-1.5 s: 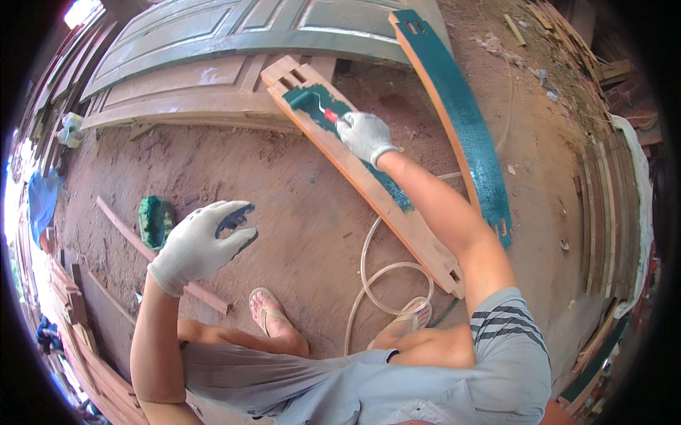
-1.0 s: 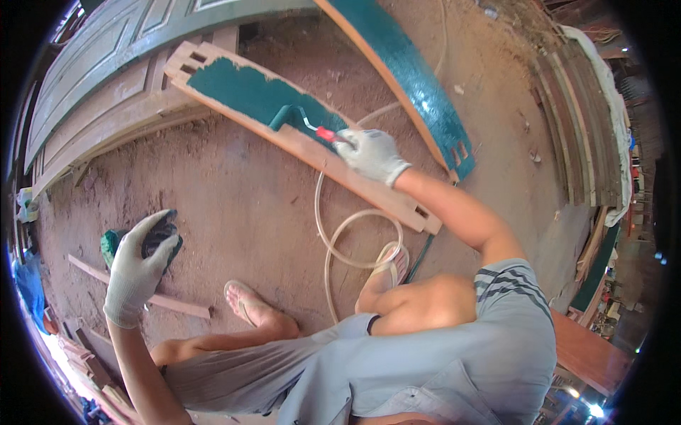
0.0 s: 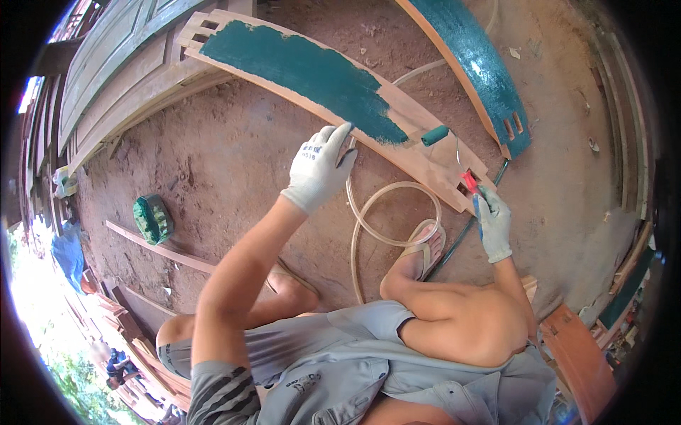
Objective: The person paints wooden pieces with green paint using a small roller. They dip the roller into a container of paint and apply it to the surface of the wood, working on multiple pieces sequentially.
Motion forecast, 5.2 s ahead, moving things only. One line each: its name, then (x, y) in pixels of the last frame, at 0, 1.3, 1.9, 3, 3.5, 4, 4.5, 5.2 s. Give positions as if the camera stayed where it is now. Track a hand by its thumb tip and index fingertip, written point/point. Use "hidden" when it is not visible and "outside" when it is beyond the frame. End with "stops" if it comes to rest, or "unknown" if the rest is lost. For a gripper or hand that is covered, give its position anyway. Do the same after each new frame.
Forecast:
small paint roller with red handle: (467, 178) (227, 44) (277, 62) (486, 222) (408, 107) (493, 188) (469, 173) (384, 79)
left hand: (350, 155)/(348, 128) (244, 304)/(236, 266) (250, 301)/(242, 265) (243, 299)/(234, 262) (246, 282)/(236, 247) (244, 286)/(236, 249) (242, 287)/(235, 253) (250, 278)/(242, 245)
right hand: (477, 196)/(475, 186) (239, 44)/(250, 45) (294, 67)/(303, 70) (496, 235)/(498, 223) (431, 125)/(429, 112) (503, 199)/(502, 186) (481, 187)/(481, 175) (406, 92)/(405, 83)

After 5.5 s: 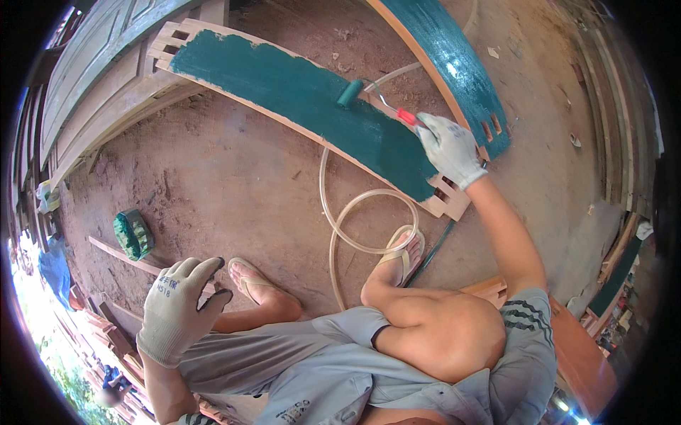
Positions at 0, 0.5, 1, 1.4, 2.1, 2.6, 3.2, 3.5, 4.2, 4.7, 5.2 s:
small paint roller with red handle: (403, 115) (439, 145) (473, 192) (438, 152) (445, 159) (476, 206) (477, 211) (469, 201) (463, 184) (459, 171) (453, 165)
left hand: (226, 296)/(215, 262) (222, 298)/(213, 265) (219, 298)/(215, 266) (229, 298)/(224, 264) (231, 295)/(229, 260) stops
right hand: (421, 129)/(420, 118) (452, 162)/(453, 149) (483, 203)/(484, 193) (455, 170)/(455, 160) (462, 175)/(462, 164) (486, 220)/(486, 210) (486, 224)/(488, 214) (478, 213)/(480, 203) (473, 198)/(476, 189) (469, 180)/(471, 173) (466, 179)/(467, 171)

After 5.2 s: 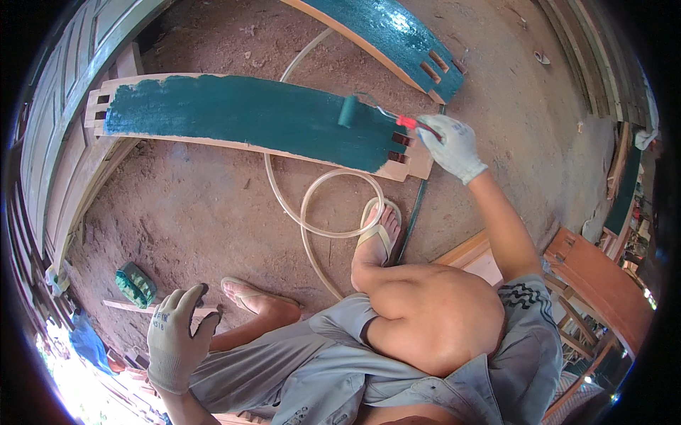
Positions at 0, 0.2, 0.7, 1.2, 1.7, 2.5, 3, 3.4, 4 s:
small paint roller with red handle: (404, 121) (450, 148) (434, 137) (435, 138) (456, 155) (425, 135) (455, 158) (462, 176) (453, 183)
left hand: (212, 319)/(200, 288) (213, 318)/(200, 288) (217, 316)/(205, 286) (217, 314)/(206, 283) (217, 312)/(206, 282) (219, 312)/(208, 281) (219, 312)/(208, 282) (219, 314)/(208, 284) (162, 279)/(154, 255)
right hand: (423, 131)/(423, 122) (461, 156)/(462, 148) (448, 147)/(448, 138) (451, 148)/(451, 140) (469, 165)/(471, 158) (442, 146)/(442, 137) (467, 168)/(468, 161) (471, 185)/(471, 176) (459, 199)/(460, 193)

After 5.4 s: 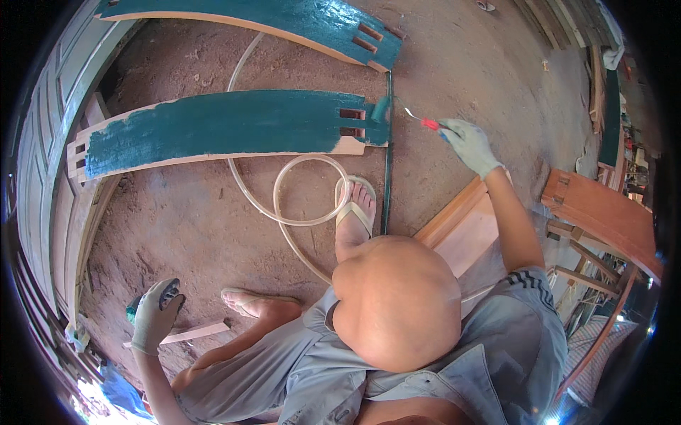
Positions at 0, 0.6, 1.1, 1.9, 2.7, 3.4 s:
small paint roller with red handle: (428, 123) (419, 145) (417, 162) (391, 143) (375, 135) (385, 135)
right hand: (442, 133)/(441, 124) (429, 158)/(430, 154) (429, 173)/(429, 164) (410, 152)/(406, 140) (394, 140)/(390, 129) (405, 141)/(401, 129)

